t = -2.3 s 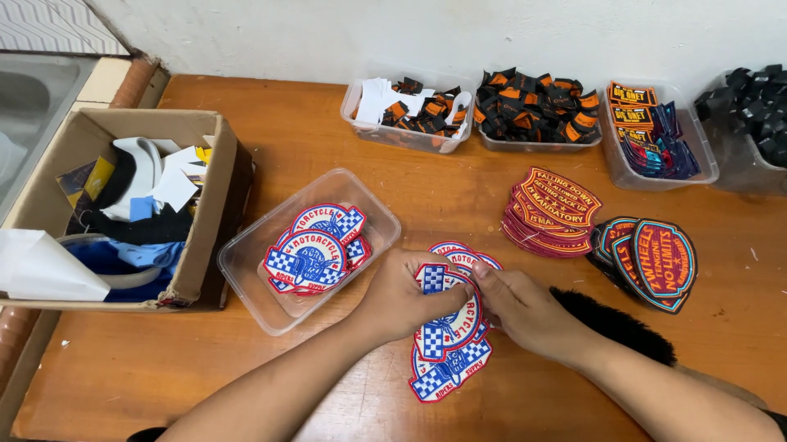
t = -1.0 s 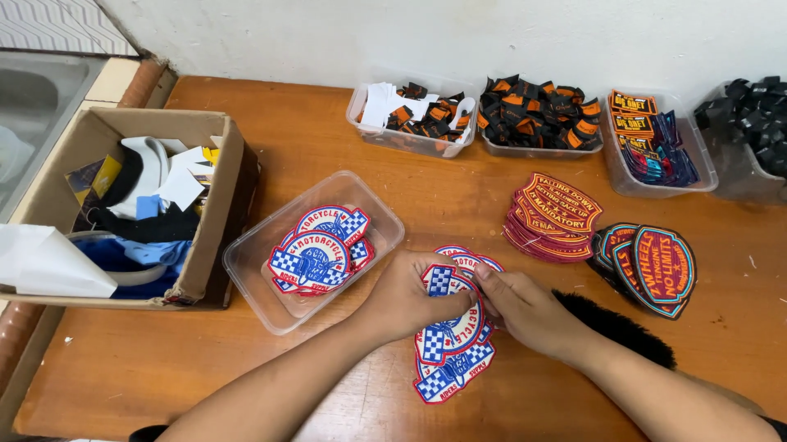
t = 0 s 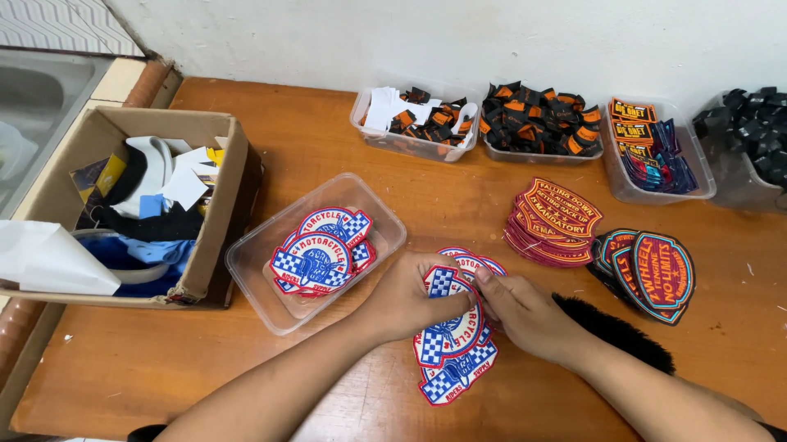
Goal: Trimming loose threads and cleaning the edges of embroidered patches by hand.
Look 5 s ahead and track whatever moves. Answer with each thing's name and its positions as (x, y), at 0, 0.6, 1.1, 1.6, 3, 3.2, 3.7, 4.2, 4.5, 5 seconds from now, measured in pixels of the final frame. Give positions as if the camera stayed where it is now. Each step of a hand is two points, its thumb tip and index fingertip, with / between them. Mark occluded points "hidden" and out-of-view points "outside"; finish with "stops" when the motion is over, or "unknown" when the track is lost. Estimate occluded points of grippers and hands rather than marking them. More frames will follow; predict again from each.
left hand: (473, 302)/(470, 295) (473, 299)/(470, 297) (477, 298)/(476, 300) (472, 296)/(474, 294) (478, 293)/(474, 306) (477, 292)/(463, 308) (479, 293)/(458, 311) (476, 294)/(464, 312) (475, 304)/(474, 303) (476, 296)/(448, 312)
right hand: (482, 263)/(500, 323) (481, 265)/(499, 320) (480, 268)/(497, 322) (480, 265)/(498, 322) (480, 268)/(501, 305) (477, 270)/(497, 312) (475, 272)/(481, 322) (477, 273)/(500, 313) stops

